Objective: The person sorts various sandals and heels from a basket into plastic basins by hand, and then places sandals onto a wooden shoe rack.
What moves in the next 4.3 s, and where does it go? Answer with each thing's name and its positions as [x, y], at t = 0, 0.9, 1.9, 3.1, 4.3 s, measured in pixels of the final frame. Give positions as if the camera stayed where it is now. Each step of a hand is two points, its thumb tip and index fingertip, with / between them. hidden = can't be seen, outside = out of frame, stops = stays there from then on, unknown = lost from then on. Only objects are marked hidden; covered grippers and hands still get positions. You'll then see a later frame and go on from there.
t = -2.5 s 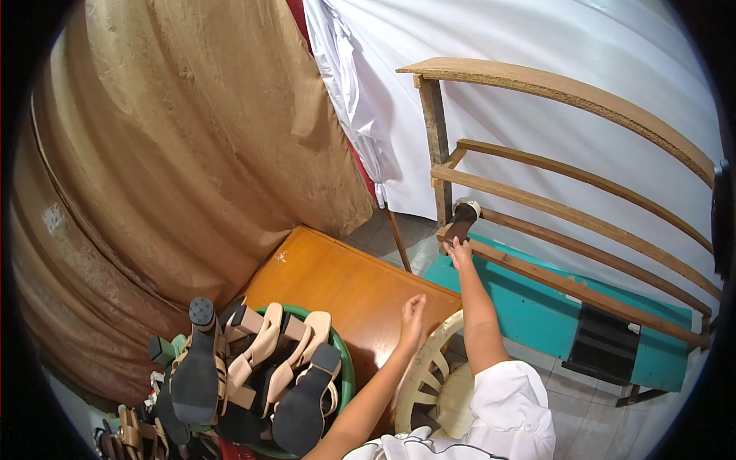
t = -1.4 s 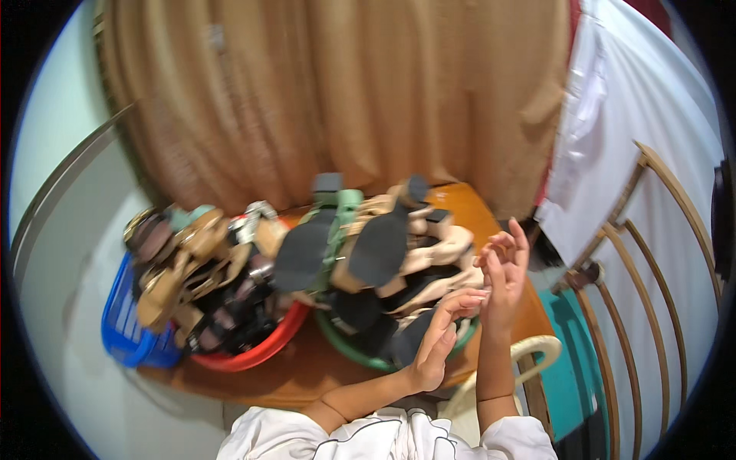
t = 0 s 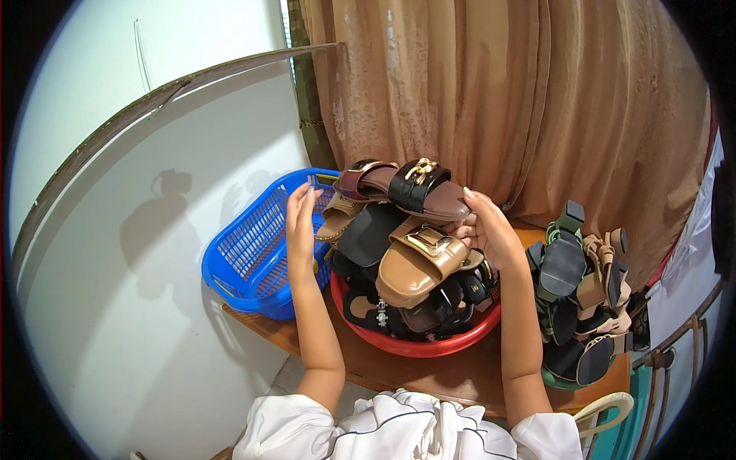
brown sandals with black strap and gold chain: [405, 190] [460, 164] [690, 343] [664, 382] [665, 378]
left hand: [305, 193]/[308, 185] [363, 110]/[367, 106] [708, 286]/[704, 268] [620, 400]/[624, 382] [660, 371]/[670, 350]
right hand: [470, 194]/[455, 198] [537, 196]/[513, 182] [641, 395]/[657, 378] [650, 385]/[647, 398] [668, 340]/[676, 340]

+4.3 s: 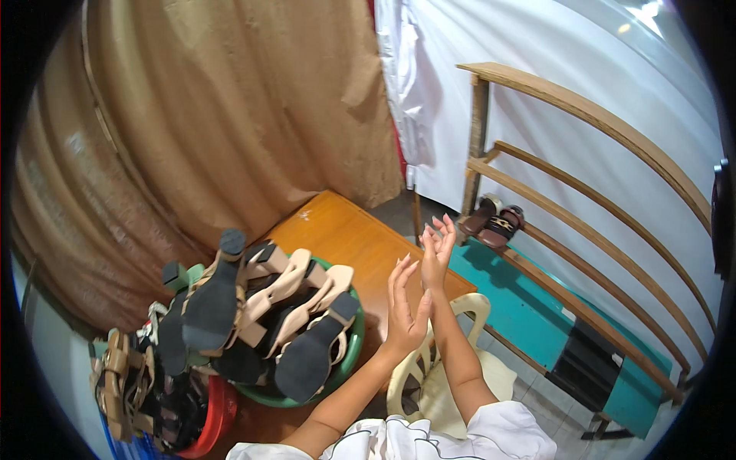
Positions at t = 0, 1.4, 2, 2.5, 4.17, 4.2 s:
tan sandals with square gold buckles: [114, 385] [111, 400] [109, 395] [115, 350] [531, 246] [529, 245]
left hand: [426, 296]/[414, 267] [120, 429]/[117, 422] [119, 420]/[115, 411] [149, 407]/[138, 388] [458, 338]/[448, 313] [456, 337]/[446, 313]
right hand: [428, 235]/[446, 220] [131, 418]/[128, 383] [131, 419]/[128, 375] [151, 395]/[152, 340] [526, 258]/[536, 253] [525, 257]/[534, 252]

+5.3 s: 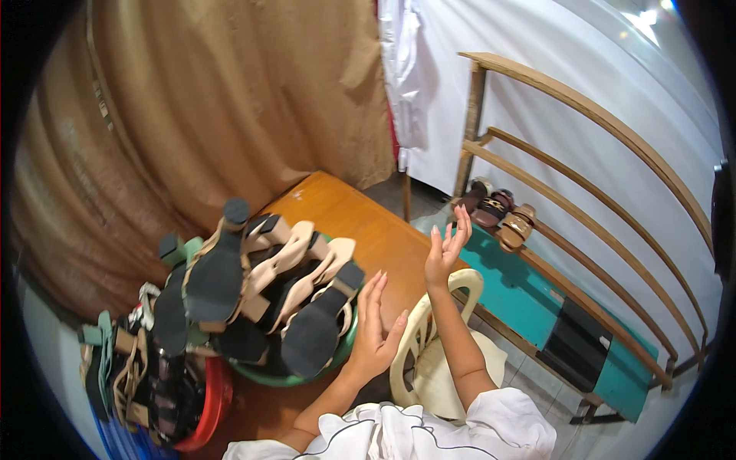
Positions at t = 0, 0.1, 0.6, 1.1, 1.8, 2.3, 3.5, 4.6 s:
beige studded slide sandals: [92, 366] [92, 366] [92, 366] [92, 366] [92, 366] [92, 368] [64, 370] [144, 314]
left hand: [403, 317]/[384, 280] [369, 329]/[344, 288] [171, 416]/[142, 392] [133, 458]/[119, 448] [98, 404]/[108, 398] [96, 402]/[105, 397] unknown
right hand: [439, 230]/[461, 213] [405, 239]/[426, 214] [205, 385]/[185, 356] [164, 424]/[142, 404] [160, 426]/[140, 406] [154, 423]/[126, 411] [151, 430]/[123, 413] [180, 385]/[180, 347]

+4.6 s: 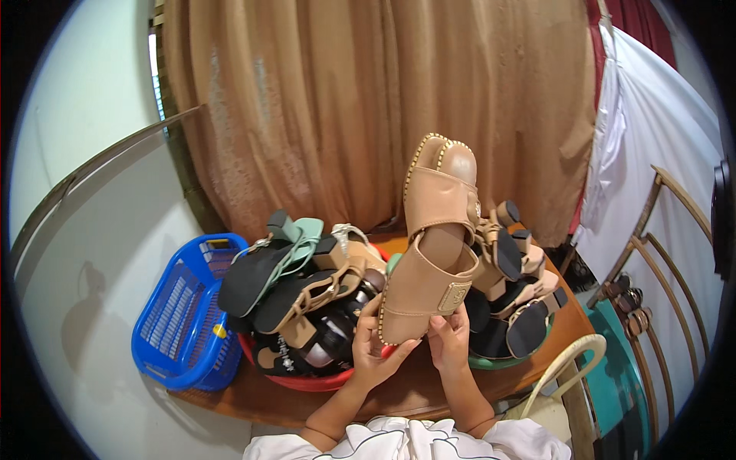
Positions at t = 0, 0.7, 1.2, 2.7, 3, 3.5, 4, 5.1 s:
beige studded slide sandals: [431, 242] [603, 310] [626, 363] [646, 341] stops
left hand: [415, 343]/[389, 316] [553, 361]/[560, 329] [588, 368]/[593, 347] [579, 362]/[581, 340] [564, 351]/[566, 323] [465, 348]/[453, 313] [320, 374]/[301, 354] [266, 299]/[214, 273]
right hand: [433, 318]/[442, 287] [585, 349]/[596, 340] [621, 374]/[626, 375] [630, 339]/[644, 344] [613, 298]/[634, 294] [517, 290]/[547, 262] [396, 343]/[403, 319] [374, 341]/[371, 316]

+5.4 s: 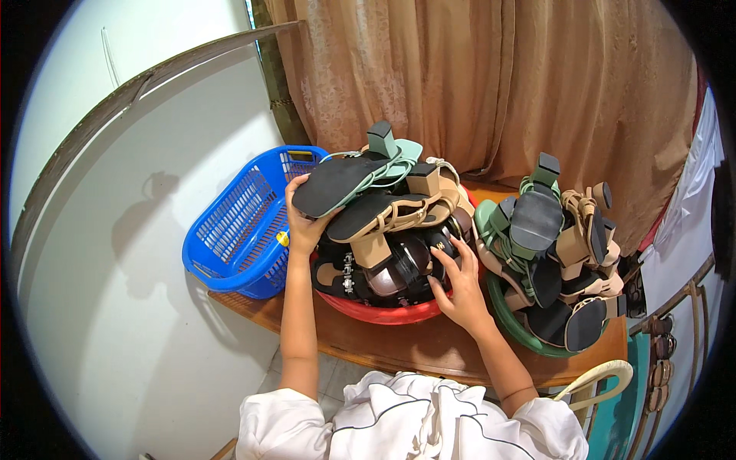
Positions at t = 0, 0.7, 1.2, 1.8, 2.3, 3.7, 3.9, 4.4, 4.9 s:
brown sandals with black double straps: [414, 256] [414, 256] [419, 255] [418, 256] [420, 259] [456, 311] stops
tan strappy block heels with black soles: [385, 215] [385, 215] [389, 213] [387, 213] [385, 213] [394, 240] [396, 240] [400, 247] [400, 251]
left hand: [345, 209]/[308, 177] [377, 280]/[312, 215] [372, 266]/[349, 217] [372, 263]/[349, 217] [373, 261]/[345, 218] [362, 278]/[354, 242] [362, 284]/[357, 244] [357, 291]/[364, 253] [371, 303]/[365, 259]
right hand: [437, 282]/[437, 252] [458, 263]/[466, 247] [440, 254]/[462, 237] [422, 262]/[459, 239] [431, 272]/[462, 234] [476, 318]/[490, 280] [474, 317]/[489, 280] [472, 320]/[487, 281] [473, 323]/[487, 283]

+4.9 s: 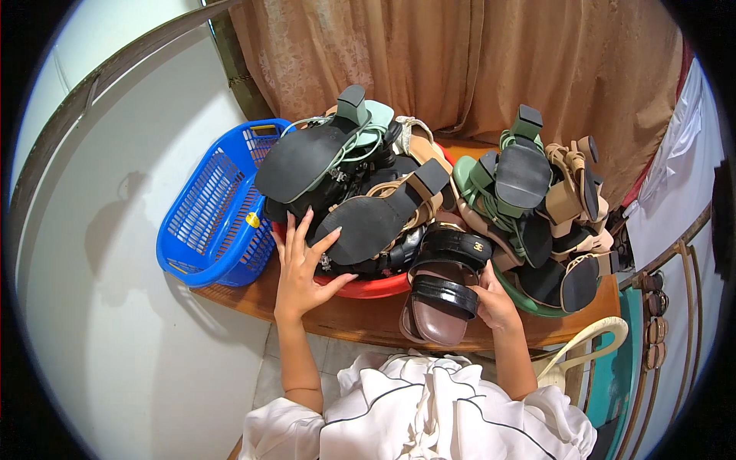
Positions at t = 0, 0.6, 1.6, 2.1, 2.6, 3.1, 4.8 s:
brown sandals with black double straps: [445, 282] [447, 285] [466, 302] [503, 312] [521, 299] [576, 321] [651, 388]
left hand: [353, 279]/[341, 232] [354, 263]/[333, 229] [375, 293]/[366, 273] [471, 298]/[467, 256] [511, 308]/[504, 263] [576, 329]/[573, 292] [612, 379]/[616, 367]
right hand: [464, 290]/[475, 245] [467, 293]/[479, 246] [482, 313]/[490, 259] [521, 346]/[526, 272] [547, 344]/[552, 272] [587, 362]/[598, 330] [630, 403]/[634, 403]

